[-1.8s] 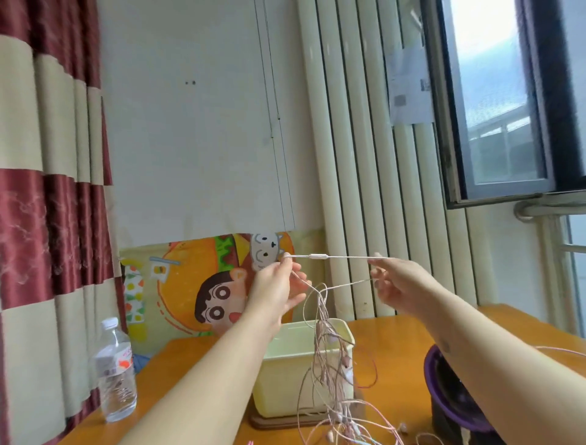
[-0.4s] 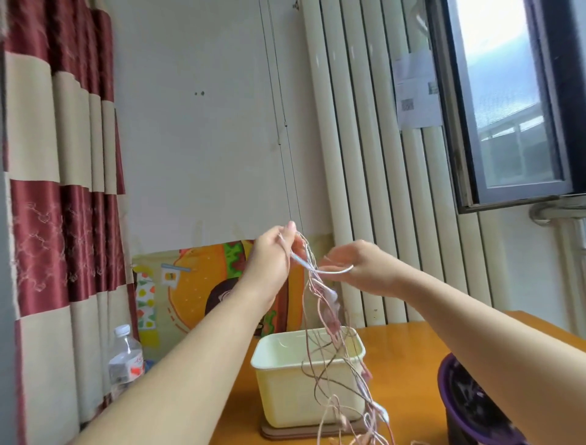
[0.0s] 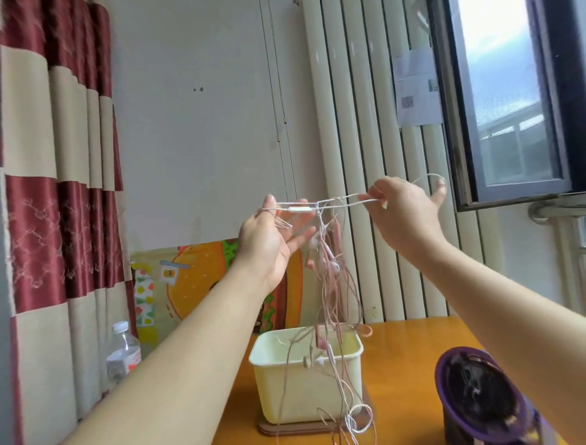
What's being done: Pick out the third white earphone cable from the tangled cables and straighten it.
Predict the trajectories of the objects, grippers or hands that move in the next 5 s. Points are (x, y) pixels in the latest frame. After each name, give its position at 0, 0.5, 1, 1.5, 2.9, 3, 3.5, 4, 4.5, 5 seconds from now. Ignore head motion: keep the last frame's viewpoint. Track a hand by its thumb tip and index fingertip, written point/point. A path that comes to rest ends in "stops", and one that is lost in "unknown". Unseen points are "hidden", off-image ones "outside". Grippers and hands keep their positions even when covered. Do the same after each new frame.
white earphone cable: (316, 207) (328, 243) (341, 260) (333, 220) (330, 274) (329, 281) (330, 315) (309, 346) (307, 333) (331, 336)
tangled pink and white cables: (334, 339) (350, 360) (347, 362) (319, 322) (362, 391) (352, 402) (324, 441) outside outside outside
left hand: (272, 196)/(289, 204) (312, 246)/(330, 258) (342, 265)/(339, 277) (304, 199)/(312, 208) (289, 267)/(288, 273) (291, 267)/(293, 274) (301, 302)/(305, 289) (306, 312)/(314, 305) (295, 305)/(301, 292) (296, 341)/(320, 341)
right hand: (366, 189)/(369, 200) (348, 227)/(342, 232) (349, 219)/(340, 226) (360, 210)/(358, 225) (403, 291)/(380, 265) (390, 319)/(372, 274) (370, 300)/(372, 318) (334, 329)/(325, 332) (314, 339)/(311, 339) (322, 316)/(335, 332)

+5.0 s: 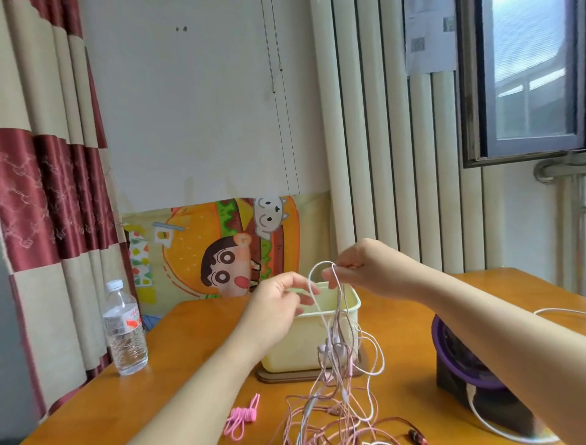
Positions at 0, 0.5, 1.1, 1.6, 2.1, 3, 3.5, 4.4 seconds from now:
white earphone cable: (330, 289) (356, 292) (355, 288) (349, 289) (351, 307) (349, 276) (351, 277) (343, 279)
tangled pink and white cables: (334, 399) (334, 397) (330, 395) (327, 391) (333, 397) (323, 394) (324, 389) (324, 397)
left hand: (294, 294)/(319, 294) (329, 313)/(336, 303) (316, 315)/(334, 307) (310, 322)/(327, 316) (343, 333)/(342, 317) (337, 327)/(335, 315) (327, 315)/(332, 311) (318, 299)/(322, 305)
right hand: (321, 269)/(334, 285) (352, 249)/(351, 271) (356, 248)/(356, 267) (351, 254)/(352, 267) (328, 252)/(337, 275) (341, 235)/(346, 251) (344, 243)/(351, 251) (323, 239)/(333, 258)

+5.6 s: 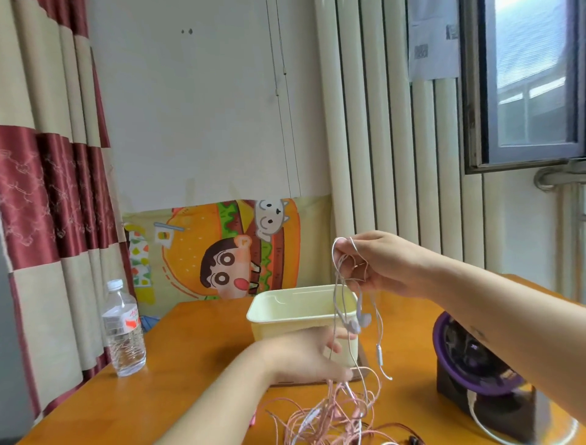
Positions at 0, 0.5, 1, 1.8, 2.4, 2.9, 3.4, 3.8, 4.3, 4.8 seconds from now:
white earphone cable: (353, 303) (316, 266) (297, 227) (296, 318) (293, 267) (283, 270) (333, 267) (316, 264) (313, 266) (305, 280)
tangled pink and white cables: (334, 417) (313, 412) (313, 412) (313, 412) (310, 410) (352, 385) (312, 384) (310, 395) (327, 409) (318, 415)
left hand: (359, 368)/(369, 333) (307, 228)/(321, 240) (226, 225)/(236, 230) (258, 253)/(273, 258) (235, 189)/(252, 191) (223, 213)/(235, 212) (344, 259)/(341, 269) (323, 270)/(328, 286) (315, 254)/(328, 266) (311, 284)/(317, 271)
right hand: (331, 244)/(336, 267) (310, 229)/(323, 238) (342, 189)/(349, 207) (355, 266)/(358, 281) (306, 306)/(310, 324) (355, 236)/(357, 264) (314, 210)/(318, 249) (327, 260)/(333, 272) (308, 249)/(319, 262) (319, 263)/(327, 263)

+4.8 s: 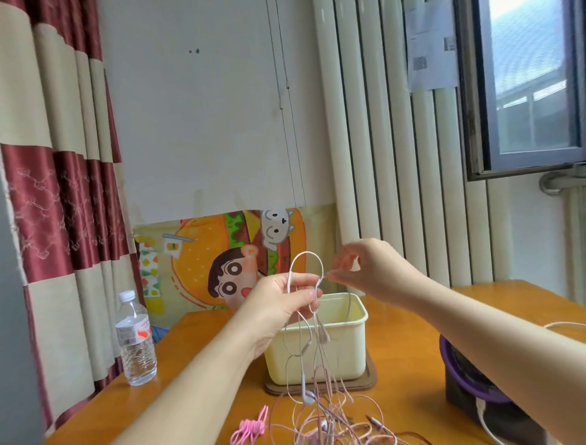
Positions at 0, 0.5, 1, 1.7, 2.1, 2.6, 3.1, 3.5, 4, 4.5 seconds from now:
white earphone cable: (311, 289) (304, 296) (306, 301) (279, 285) (273, 306) (288, 323) (290, 258) (294, 265) (304, 268) (283, 300)
tangled pink and white cables: (325, 417) (321, 420) (318, 424) (311, 427) (314, 430) (313, 429) (330, 417) (334, 426) stops
left hand: (317, 293)/(323, 280) (313, 289)/(312, 286) (310, 284)/(319, 272) (253, 295)/(261, 287) (241, 307)/(250, 305) (247, 266)/(260, 268) (265, 194)/(290, 195) (268, 209)/(292, 212) (298, 269)/(312, 291) (262, 235)/(287, 245)
right hand: (324, 272)/(332, 273) (330, 277)/(337, 277) (304, 294)/(304, 308) (349, 227)/(347, 211) (358, 229)/(348, 233) (360, 292)/(354, 296) (309, 295)/(310, 308) (344, 258)/(334, 281) (336, 173)/(309, 186) (282, 341)/(271, 342)

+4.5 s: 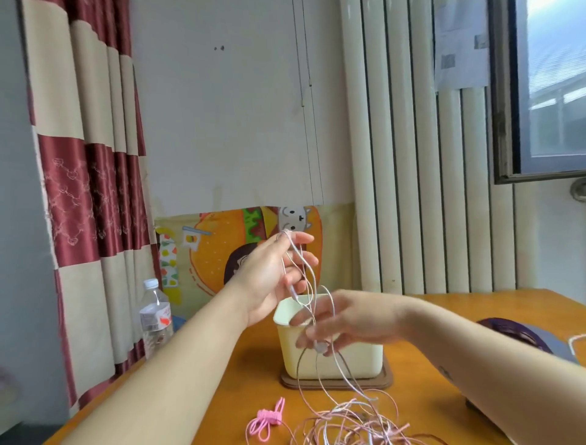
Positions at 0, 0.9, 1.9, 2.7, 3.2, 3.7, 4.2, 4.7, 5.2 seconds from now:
white earphone cable: (309, 294) (327, 276) (314, 265) (237, 281) (173, 376) (247, 382) (304, 374) (299, 347) (296, 310)
tangled pink and white cables: (353, 425) (362, 415) outside outside outside outside outside stops
left hand: (291, 230)/(316, 240) (303, 228)/(320, 224) (278, 215)/(285, 212) (271, 296)/(273, 282) (184, 356)/(187, 368) (263, 362)/(264, 372) (302, 330)/(319, 320) (279, 295)/(297, 288) (267, 276)/(278, 270)
right hand: (308, 335)/(296, 335) (340, 312)/(343, 323) (333, 289)/(341, 299) (234, 232)/(227, 244) (248, 437)/(238, 418) outside/(354, 435) (324, 307)/(312, 307) (300, 297)/(298, 309) (327, 294)/(322, 312)

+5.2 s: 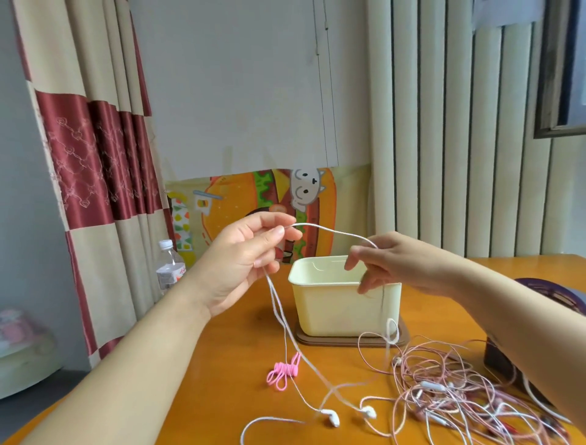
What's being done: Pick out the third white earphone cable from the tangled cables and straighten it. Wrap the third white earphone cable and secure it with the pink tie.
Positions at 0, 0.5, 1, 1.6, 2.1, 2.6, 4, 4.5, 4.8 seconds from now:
white earphone cable: (316, 266) (316, 281) (345, 303) (346, 328) (332, 378) (333, 366) (318, 330) (290, 320) (310, 328)
left hand: (285, 229)/(297, 223) (311, 239)/(320, 233) (279, 245)/(292, 258) (295, 275)/(300, 293) (266, 279)/(276, 275) (300, 302)/(307, 305) (315, 301)/(332, 310) (276, 293)/(293, 288) (310, 307)/(328, 318)
right hand: (348, 250)/(342, 269) (319, 247)/(321, 272) (353, 294)/(363, 309) (321, 256)/(316, 269) (314, 326)/(317, 338) (301, 316)/(314, 333) (314, 285)/(319, 300) (299, 333)/(305, 349) (309, 323)/(318, 343)

